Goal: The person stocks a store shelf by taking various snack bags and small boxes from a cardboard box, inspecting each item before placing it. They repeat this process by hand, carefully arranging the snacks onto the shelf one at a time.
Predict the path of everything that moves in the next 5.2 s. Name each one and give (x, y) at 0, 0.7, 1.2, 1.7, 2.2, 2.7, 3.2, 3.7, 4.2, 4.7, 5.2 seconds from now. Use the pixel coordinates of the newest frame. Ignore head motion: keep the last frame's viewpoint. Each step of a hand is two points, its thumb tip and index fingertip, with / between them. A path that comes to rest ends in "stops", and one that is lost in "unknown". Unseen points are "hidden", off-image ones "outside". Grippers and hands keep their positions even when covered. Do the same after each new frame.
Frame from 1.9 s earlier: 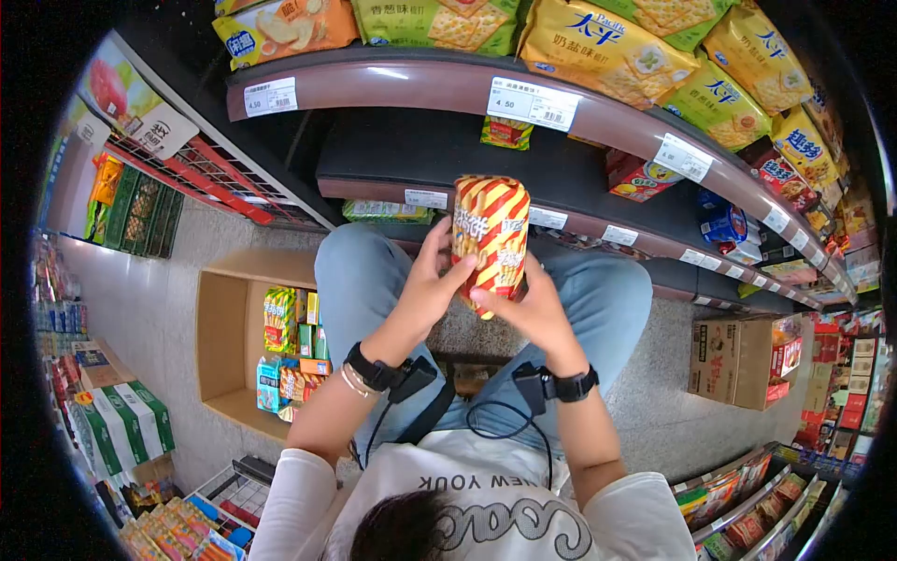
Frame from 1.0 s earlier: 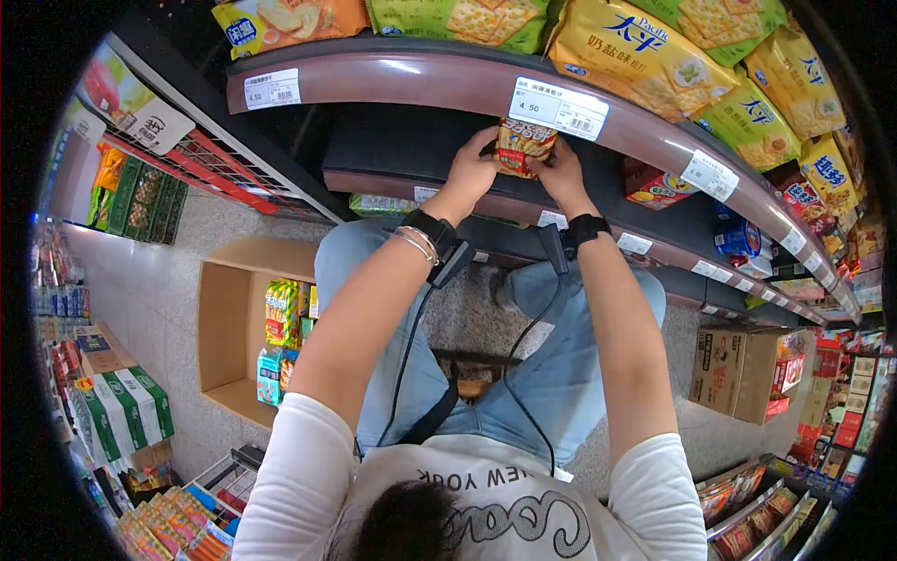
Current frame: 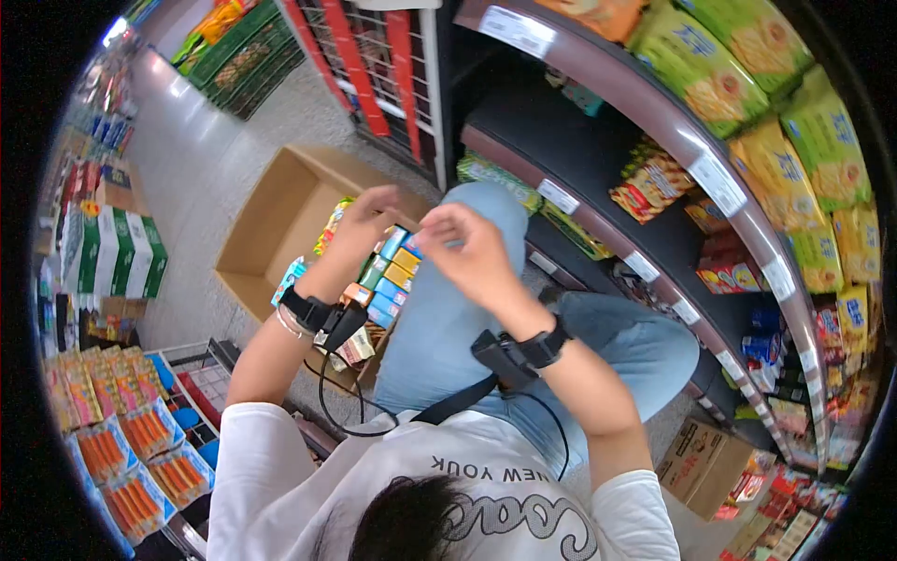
white koala biscuit bag: (355, 345) (346, 341) (349, 337) (312, 262) (358, 218) (475, 231) (556, 227) (583, 154) (572, 111) (578, 111) (578, 106)
left hand: (394, 215)/(396, 192) (350, 337)/(352, 312) (346, 345)/(349, 323) (311, 258)/(306, 242) (345, 215)/(354, 202) (452, 231)/(451, 212) (527, 232)/(516, 215) (557, 154)/(555, 140) (553, 115)/(557, 92) (563, 110)/(567, 89) (505, 122)/(503, 112)
right hand: (420, 239)/(428, 225) (354, 308)/(362, 304) (357, 292)/(363, 288) (330, 243)/(334, 242) (391, 229)/(396, 213) (506, 250)/(497, 235) (571, 254)/(562, 233) (581, 180)/(588, 166) (574, 125)/(585, 115) (588, 121)/(606, 105) (574, 129)/(590, 122)

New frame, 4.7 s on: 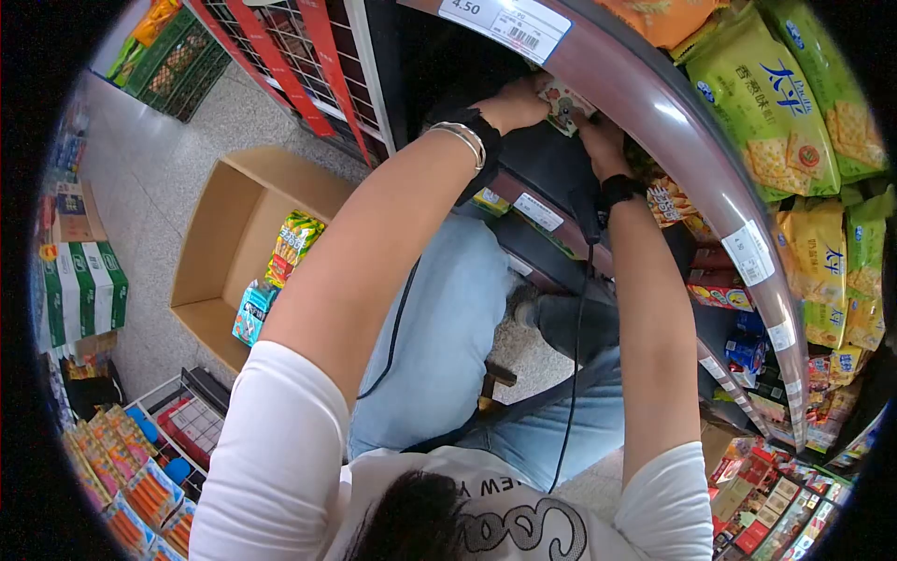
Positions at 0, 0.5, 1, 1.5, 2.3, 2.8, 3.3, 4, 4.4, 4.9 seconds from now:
green and yellow striped biscuit bag: (294, 248) (294, 248) (294, 248) (294, 248) (284, 253) (266, 283) (384, 341) (559, 345) (561, 351) (599, 282)
left hand: (549, 107)/(554, 78) (474, 130)/(471, 112) (306, 281)/(313, 282) (288, 296)/(274, 293) (303, 278)/(279, 265) (242, 305)/(248, 287) (354, 364)/(349, 308) (566, 388)/(560, 322) (542, 339)/(560, 317) (597, 322)/(575, 247)
right hand: (576, 114)/(598, 96) (565, 139)/(585, 127) (309, 308)/(310, 303) (323, 298)/(326, 296) (308, 285)/(322, 274) (267, 281)/(272, 273) (419, 360)/(402, 314) (578, 391)/(599, 347) (578, 403)/(604, 356) (583, 320)/(620, 282)

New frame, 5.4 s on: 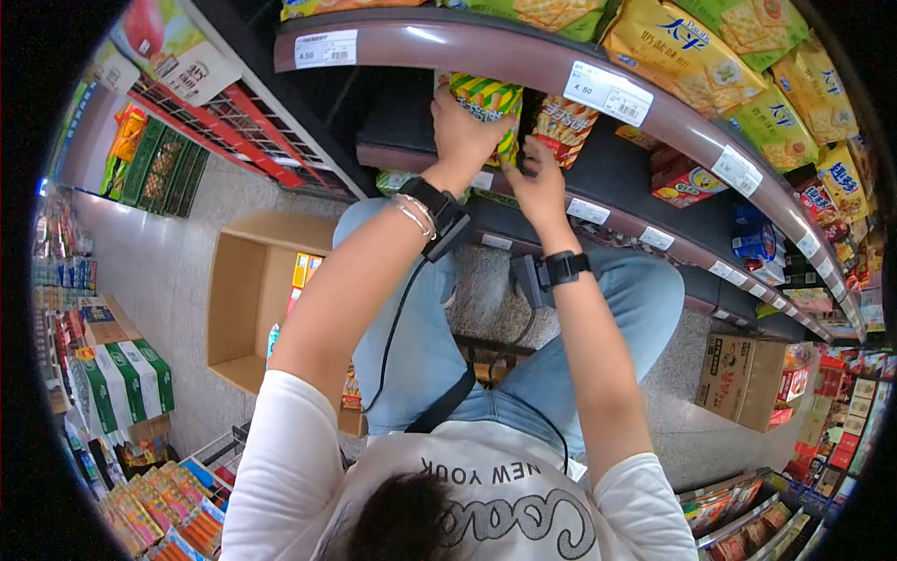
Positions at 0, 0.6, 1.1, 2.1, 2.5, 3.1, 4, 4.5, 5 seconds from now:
red and yellow striped biscuit bag: (563, 130) (563, 130) (563, 130) hidden hidden hidden (549, 152) (552, 126) (552, 126)
left hand: (510, 118)/(459, 86) (532, 74)/(509, 61) (515, 50)/(495, 45) (510, 47)/(495, 46) (522, 100)/(515, 101) (534, 117)/(530, 119) (528, 111)/(529, 117) (460, 135)/(452, 124) (280, 287)/(279, 279)
right hand: (506, 166)/(529, 137) (539, 186)/(540, 176) (555, 192)/(553, 184) (599, 150)/(600, 146) unknown

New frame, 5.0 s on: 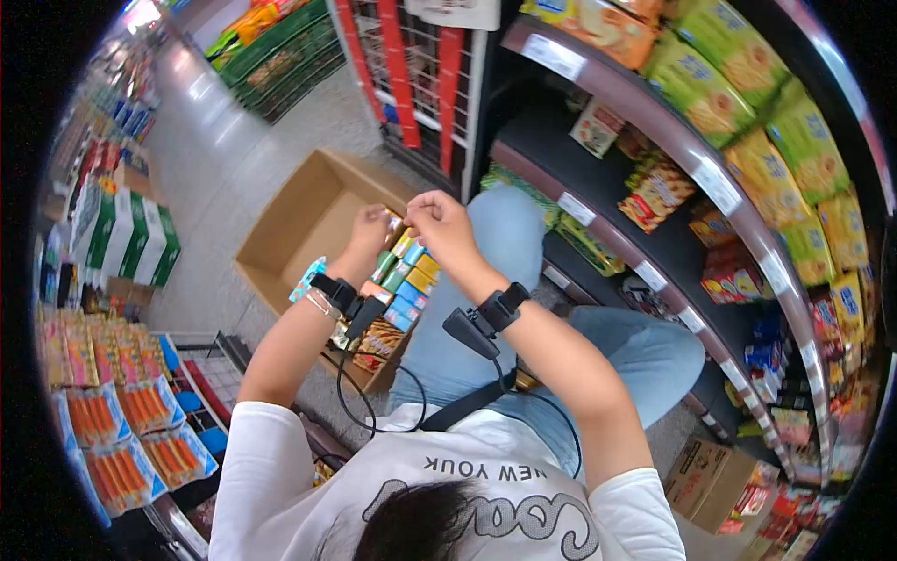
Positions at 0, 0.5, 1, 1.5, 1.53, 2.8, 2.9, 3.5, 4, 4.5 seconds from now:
red and yellow striped biscuit bag: hidden (345, 296) (349, 299) (346, 292) (347, 291) (401, 217) (412, 214) (486, 200) (589, 216) (616, 183)
left hand: (389, 214)/(386, 208) (349, 304)/(351, 304) (358, 307)/(358, 305) (347, 293)/(350, 299) (346, 293)/(349, 299) (405, 228)/(405, 213) (403, 224)/(415, 217) (457, 207)/(459, 192) (572, 212)/(574, 199) (606, 193)/(600, 169)
right hand: (411, 212)/(411, 209) (361, 267)/(364, 265) (376, 272)/(379, 273) (376, 273)/(381, 275) (376, 273)/(380, 275) (427, 236)/(432, 202) (443, 239)/(450, 203) (508, 237)/(517, 208) (598, 232)/(595, 218) (606, 211)/(629, 195)

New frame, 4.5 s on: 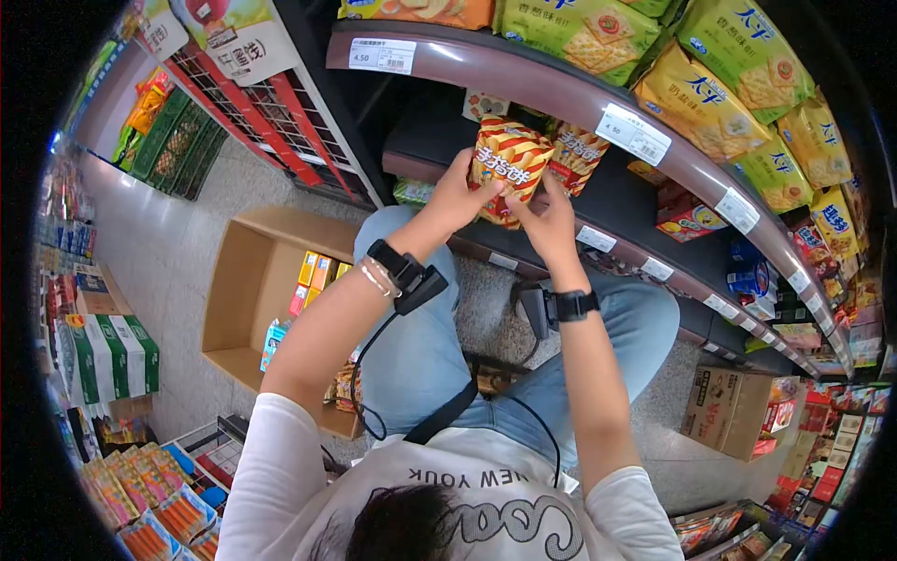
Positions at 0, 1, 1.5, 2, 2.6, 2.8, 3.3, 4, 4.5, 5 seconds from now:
red and yellow striped biscuit bag: (507, 168) (522, 138) (520, 139) (519, 140) (522, 129) (523, 126) (526, 117) stops
left hand: (502, 182)/(490, 153) (520, 122)/(509, 112) (516, 114)/(513, 113) (517, 114)/(514, 113) (527, 117)/(519, 114) (528, 118)/(523, 114) (475, 133)/(476, 124) (304, 347)/(304, 345) (353, 377)/(341, 358) (357, 390)/(354, 367)
right hand: (511, 200)/(534, 170) (513, 156)/(545, 126) (506, 158)/(525, 127) (513, 155)/(532, 128) (506, 139)/(514, 120) (507, 138)/(512, 123) (480, 152)/(482, 137) (278, 340)/(281, 334) (319, 337)/(324, 335) (326, 344)/(332, 341)

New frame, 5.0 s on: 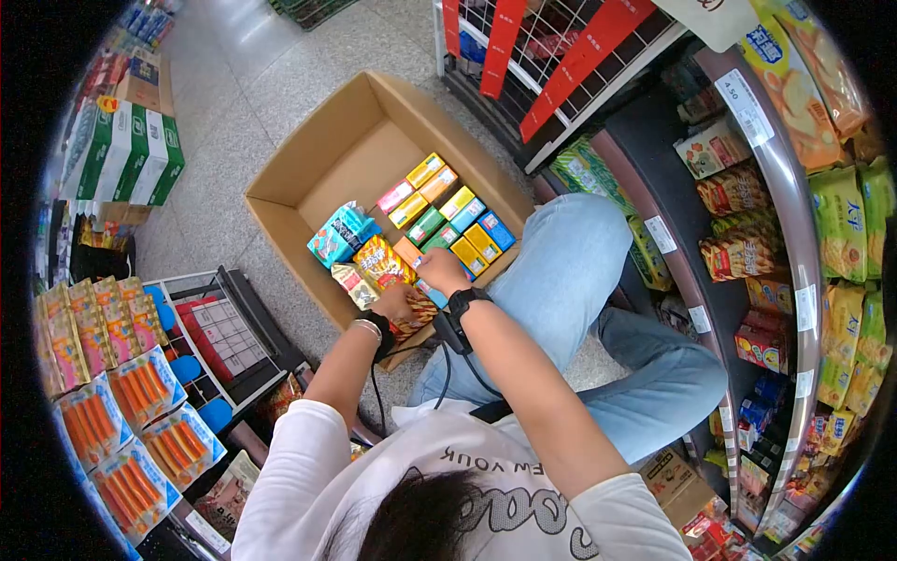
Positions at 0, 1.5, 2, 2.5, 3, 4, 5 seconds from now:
red and yellow striped biscuit bag: (412, 314) (591, 299) (721, 341) (712, 350) (726, 296) (744, 281) (734, 242)
left hand: (411, 321)/(417, 296) (560, 283)/(543, 223) (695, 360)/(698, 297) (695, 310)/(695, 307) (714, 306)/(703, 252) (726, 270)/(727, 252) (712, 230)/(713, 208)
right hand: (419, 267)/(424, 266) (604, 291)/(586, 264) (699, 358)/(716, 330) (693, 373)/(713, 344) (697, 317)/(720, 299) (721, 293)/(745, 285) (719, 257)/(739, 247)

